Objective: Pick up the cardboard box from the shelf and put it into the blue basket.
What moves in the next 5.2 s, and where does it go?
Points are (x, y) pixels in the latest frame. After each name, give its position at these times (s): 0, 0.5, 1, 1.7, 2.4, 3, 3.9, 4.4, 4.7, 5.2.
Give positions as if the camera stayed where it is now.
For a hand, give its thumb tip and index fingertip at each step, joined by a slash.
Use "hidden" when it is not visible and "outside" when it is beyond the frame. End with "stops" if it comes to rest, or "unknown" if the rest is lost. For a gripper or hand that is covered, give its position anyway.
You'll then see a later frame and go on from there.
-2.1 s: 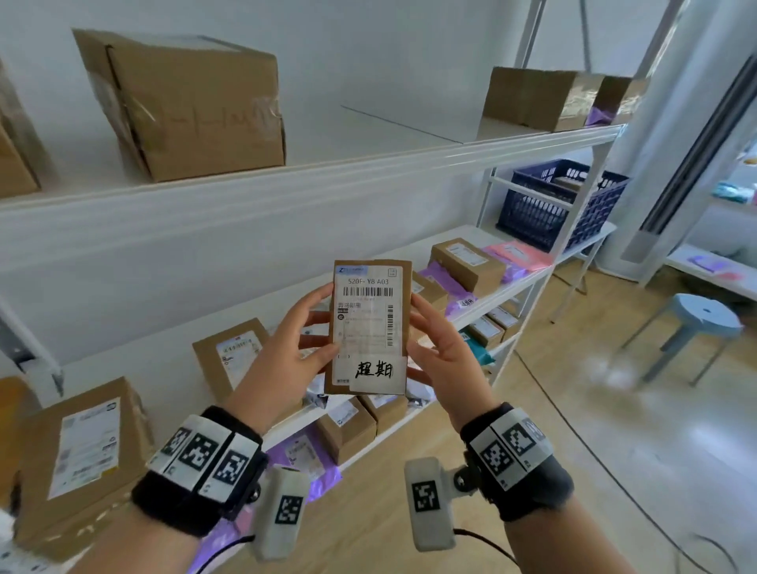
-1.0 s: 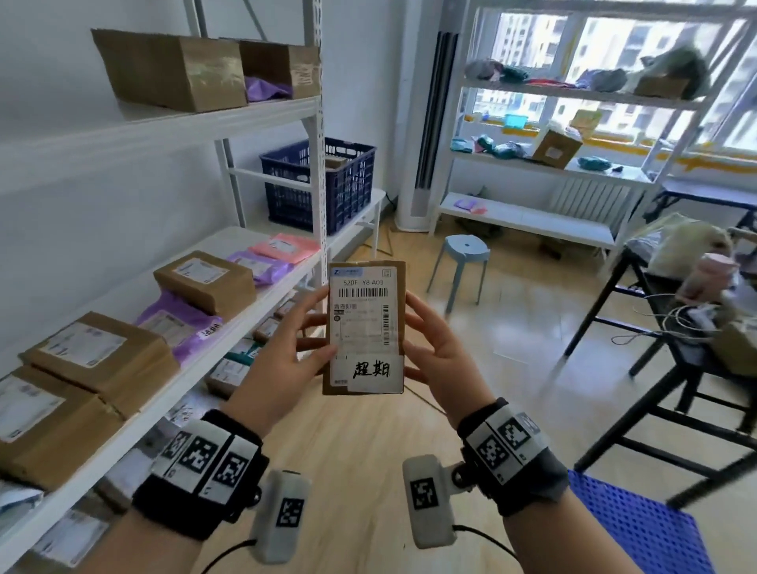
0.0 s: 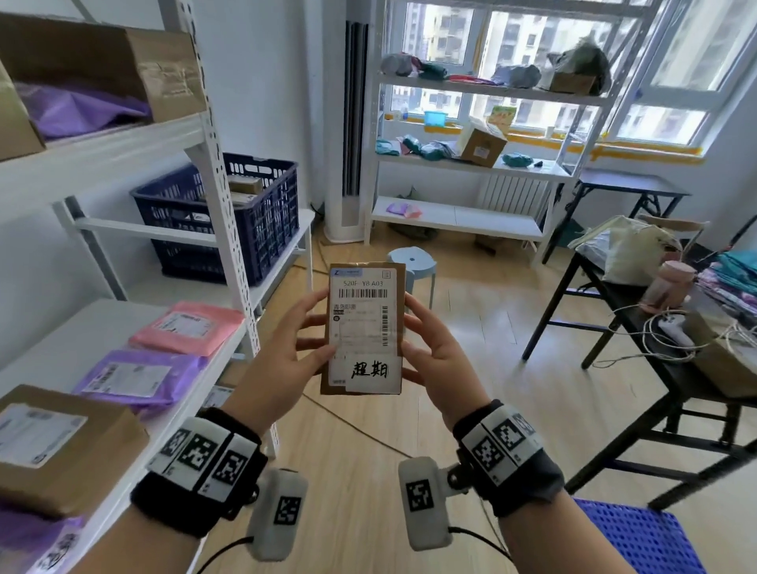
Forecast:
small cardboard box with handwritten sticker: (363, 329) (373, 224) (355, 187) (302, 130) (264, 123) (262, 142) (266, 161) (271, 174) stops
left hand: (338, 339)/(334, 287) (353, 241)/(347, 205) (338, 203)/(333, 174) (291, 144)/(286, 121) (251, 133)/(247, 113) (250, 151)/(249, 133) (255, 164)/(258, 149) (279, 184)/(258, 172) (283, 195)/(260, 179) (278, 187)/(260, 178)
right hand: (397, 341)/(398, 292) (393, 242)/(391, 209) (370, 204)/(366, 180) (316, 145)/(312, 127) (270, 137)/(268, 123) (272, 156)/(268, 138) (273, 170)/(272, 165) (269, 174)/(271, 185) (272, 179)/(275, 189) (265, 173)/(278, 173)

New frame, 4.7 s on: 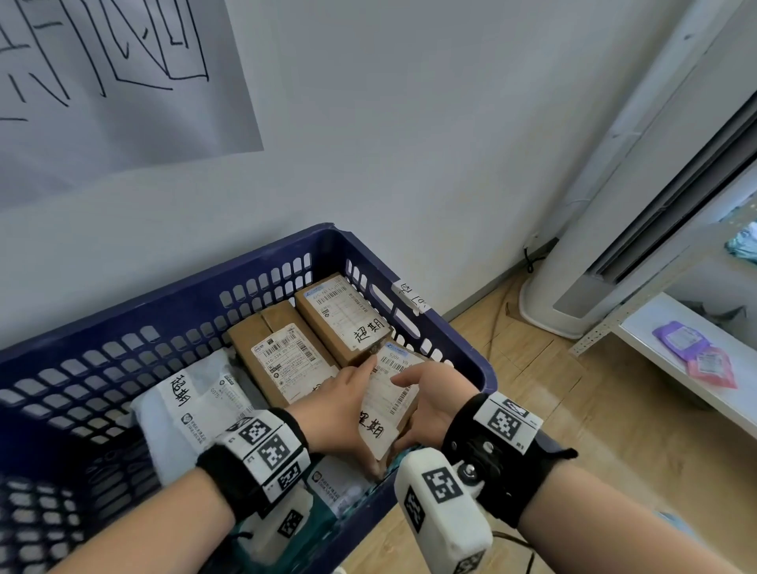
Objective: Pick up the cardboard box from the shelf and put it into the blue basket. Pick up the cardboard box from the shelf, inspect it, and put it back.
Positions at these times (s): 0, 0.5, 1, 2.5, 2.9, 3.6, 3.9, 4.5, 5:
small cardboard box with handwritten sticker: (388, 402) (382, 408) (376, 424) (376, 424) hidden hidden hidden hidden hidden
left hand: (384, 475)/(376, 350) (381, 449)/(374, 350) (325, 319)/(317, 259) unknown
right hand: (390, 392)/(394, 397) (374, 379)/(432, 350) (330, 335)/(338, 291) unknown

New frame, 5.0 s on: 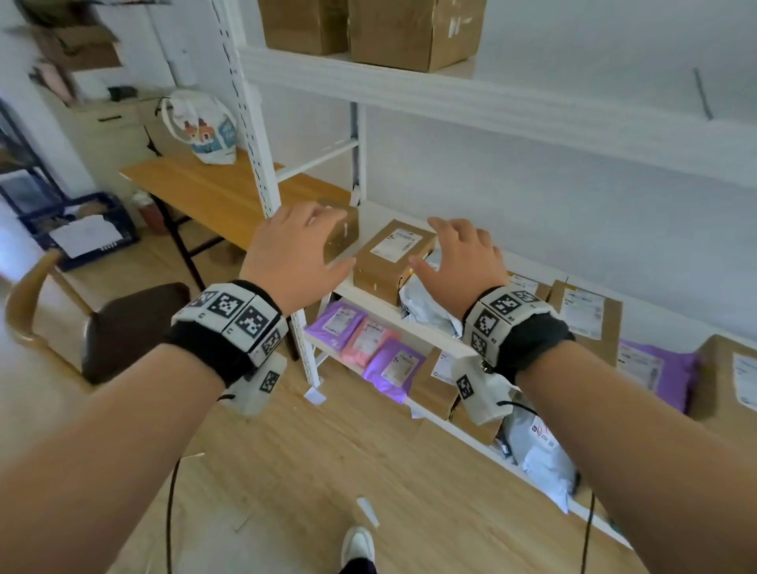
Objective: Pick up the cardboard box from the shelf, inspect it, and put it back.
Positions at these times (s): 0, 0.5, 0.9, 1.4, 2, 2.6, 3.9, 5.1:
medium cardboard box with white shipping label: (393, 260) (393, 260) (393, 260) (393, 260) (392, 254) (397, 192) (375, 188) (366, 182)
left hand: (349, 258)/(340, 212) (349, 183)/(347, 151) (353, 179)/(358, 153) (378, 216)/(387, 192) (371, 263)/(379, 253) (376, 181)/(384, 172) (360, 185)/(374, 184) (348, 180)/(358, 160)
right hand: (413, 254)/(432, 217) (399, 188)/(419, 162) (395, 184)/(419, 163) (397, 220)/(426, 212) (400, 263)/(416, 260) (423, 203)/(443, 212) (364, 210)/(412, 186) (395, 212)/(414, 196)

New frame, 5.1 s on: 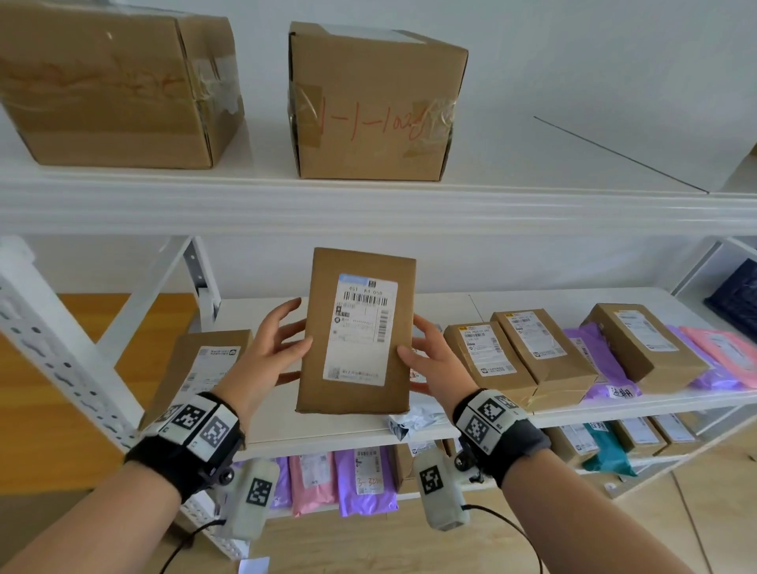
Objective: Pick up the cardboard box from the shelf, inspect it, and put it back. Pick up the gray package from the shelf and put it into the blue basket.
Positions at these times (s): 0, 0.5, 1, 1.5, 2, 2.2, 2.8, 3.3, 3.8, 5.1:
medium cardboard box with white shipping label: (357, 331) (350, 332) (346, 341) (321, 330) (318, 365) (319, 367) (319, 368) (334, 357) stops
left hand: (313, 334)/(304, 296) (300, 308)/(306, 283) (297, 297)/(307, 288) (304, 342)/(282, 301) (305, 386)/(281, 339) (305, 386)/(283, 343) (307, 383)/(285, 343) (350, 322)/(329, 285) (417, 312)/(389, 276) (412, 342)/(380, 309)
right hand: (397, 347)/(404, 314) (402, 318)/(397, 298) (394, 306)/(385, 297) (351, 343)/(363, 307) (344, 387)/(355, 350) (342, 386)/(354, 350) (343, 382)/(358, 352) (403, 331)/(418, 305) (459, 308)/(470, 279) (447, 326)/(455, 301)

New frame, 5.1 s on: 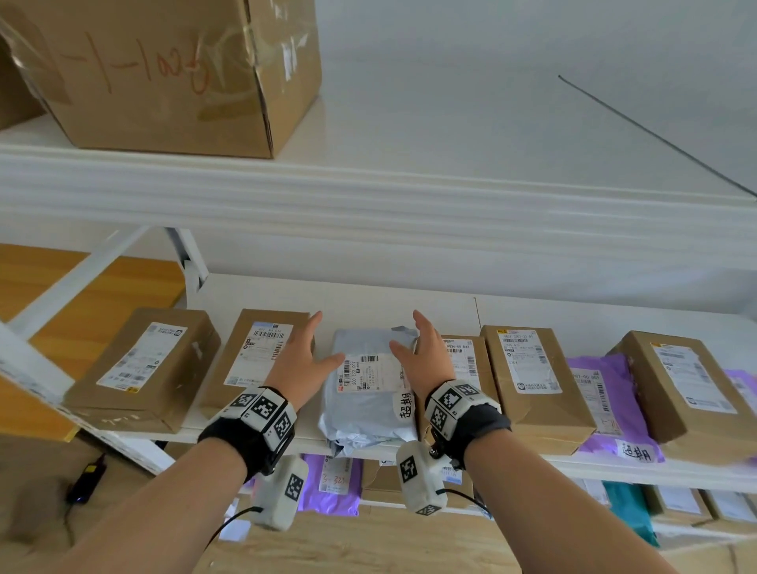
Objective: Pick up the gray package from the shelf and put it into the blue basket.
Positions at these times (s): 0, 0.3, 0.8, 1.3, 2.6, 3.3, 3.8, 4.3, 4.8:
gray plastic mailer package: (369, 387) (369, 387) (368, 387) (366, 387) (371, 343) (382, 335) (375, 364) (404, 341) (400, 335)
left hand: (344, 353)/(319, 309) (347, 360)/(323, 316) (351, 386)/(331, 346) (353, 402)/(320, 366) (346, 362)/(325, 331) (346, 343)/(334, 309) (335, 335)/(336, 313) (344, 308)/(314, 282) (344, 333)/(335, 302)
right hand: (393, 340)/(416, 309) (391, 346)/(413, 316) (384, 368)/(404, 348) (379, 375)/(402, 356) (415, 322)/(420, 309) (442, 306)/(456, 293) (444, 333)/(455, 317) (449, 341)/(458, 340) (446, 340)/(457, 336)

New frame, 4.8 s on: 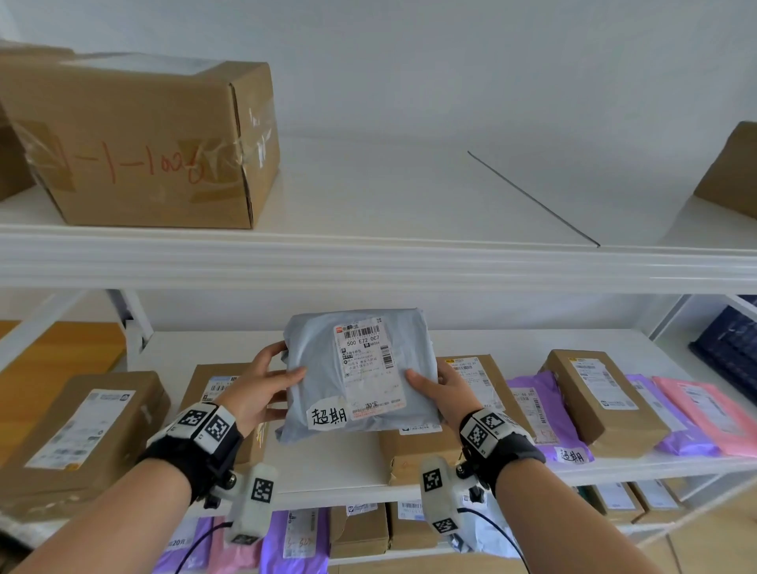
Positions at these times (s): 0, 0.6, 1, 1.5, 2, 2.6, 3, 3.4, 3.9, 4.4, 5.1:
gray plastic mailer package: (360, 373) (382, 377) (437, 396) (668, 515) outside outside outside outside outside outside outside
left hand: (308, 375)/(298, 347) (331, 371)/(325, 343) (381, 382)/(377, 353) (590, 472)/(564, 422) outside outside outside outside outside outside outside
right hand: (402, 372)/(411, 367) (438, 382)/(437, 383) (498, 408)/(493, 411) outside outside outside outside outside outside outside outside

